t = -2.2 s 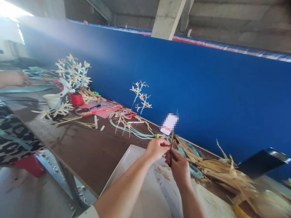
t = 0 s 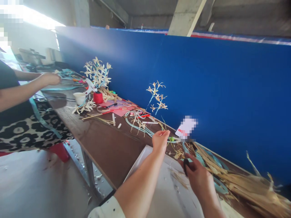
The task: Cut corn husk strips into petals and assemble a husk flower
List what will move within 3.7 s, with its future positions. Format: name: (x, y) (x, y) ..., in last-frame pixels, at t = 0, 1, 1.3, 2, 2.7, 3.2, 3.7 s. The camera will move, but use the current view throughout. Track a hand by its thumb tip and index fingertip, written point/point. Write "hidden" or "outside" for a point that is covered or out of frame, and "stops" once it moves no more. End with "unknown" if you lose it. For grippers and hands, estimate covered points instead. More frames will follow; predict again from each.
black-handled scissors: (185, 159) (204, 166) (201, 157) stops
thin corn husk strip: (165, 128) (174, 137) (175, 139) (178, 143) (216, 151) (220, 152) (202, 160)
left hand: (170, 130)/(169, 132) (177, 137)/(175, 138) (178, 138)/(176, 138) (182, 140)/(180, 141) (203, 165)/(198, 167) (204, 167)/(198, 171) (198, 166)/(193, 171)
right hand: (183, 161)/(186, 157) (205, 172)/(204, 169) (209, 170)/(209, 168) (188, 159)/(181, 157) (203, 159)/(199, 158) (207, 160)/(204, 163) (211, 162)/(207, 160)

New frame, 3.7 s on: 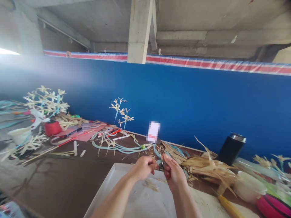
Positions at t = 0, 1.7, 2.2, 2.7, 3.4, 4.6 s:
right hand: (165, 156)/(164, 155) (163, 156)/(164, 164) unknown

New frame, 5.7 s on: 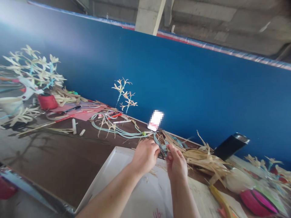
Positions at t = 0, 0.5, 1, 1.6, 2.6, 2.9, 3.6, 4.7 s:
thin corn husk strip: (164, 148) (166, 146) (167, 147) (162, 146) (159, 145) (160, 145) (158, 142) (160, 146)
left hand: (159, 150)/(158, 153) (158, 149)/(156, 153) (159, 151)/(157, 156) (158, 149)/(157, 154) (156, 145)/(157, 146) (160, 144)/(160, 147) (154, 140)/(156, 136) (157, 144)/(159, 147)
right hand: (171, 146)/(170, 146) (174, 146)/(173, 144) (175, 146)/(176, 149) (169, 145)/(167, 143) (163, 148)/(162, 146) (163, 148)/(162, 146) (163, 147)/(162, 147) (162, 147)/(160, 149)

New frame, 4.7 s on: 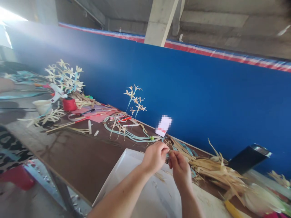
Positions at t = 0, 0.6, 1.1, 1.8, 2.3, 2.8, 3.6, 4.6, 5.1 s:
thin corn husk strip: (170, 151) (170, 150) (171, 151) (171, 153) (172, 153) (171, 152) (172, 146) (173, 152) (176, 154)
left hand: (167, 149)/(168, 152) (168, 149)/(168, 152) (169, 150)/(170, 153) (169, 153)/(169, 156) (170, 153)/(169, 155) (168, 152)/(168, 154) (165, 147)/(165, 151) (172, 153)/(172, 157) (173, 154)/(172, 159)
right hand: (172, 152)/(169, 154) (172, 153)/(172, 152) (171, 154)/(171, 153) (171, 154)/(172, 156) (175, 153)/(175, 159) (175, 153)/(175, 152) (185, 153)/(184, 148) (176, 152)/(171, 151) (183, 151)/(179, 152)

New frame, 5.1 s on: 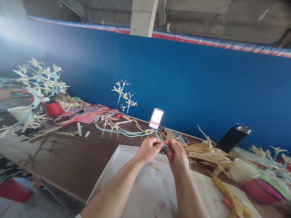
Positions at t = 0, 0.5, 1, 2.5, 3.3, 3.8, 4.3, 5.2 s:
thin corn husk strip: (166, 142) (165, 142) (166, 141) (168, 143) (165, 140) (168, 141) (172, 137) (174, 138)
left hand: (163, 144)/(163, 148) (164, 143)/(163, 147) (164, 143)/(165, 144) (165, 144)/(165, 147) (163, 142)/(166, 143) (163, 144)/(165, 148) (161, 140)/(163, 143) (162, 144)/(163, 149)
right hand: (172, 139)/(169, 140) (171, 141)/(170, 140) (173, 140)/(171, 138) (175, 141)/(173, 140) (166, 141)/(164, 140) (166, 140)/(163, 143) (165, 141)/(162, 137) (165, 141)/(162, 140)

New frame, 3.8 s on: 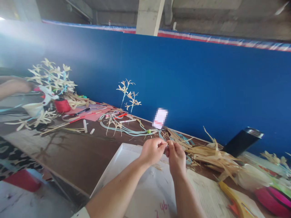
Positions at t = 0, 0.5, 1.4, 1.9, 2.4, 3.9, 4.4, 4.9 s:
thin corn husk strip: (172, 141) (176, 138) (178, 138) (177, 137) (179, 137) (174, 136) stops
left hand: (166, 144)/(168, 148) (164, 140)/(166, 143) (166, 144)/(166, 149) (164, 144)/(166, 147) (165, 144)/(166, 147) (165, 144)/(166, 147) (164, 144)/(164, 148) (165, 146)/(165, 151)

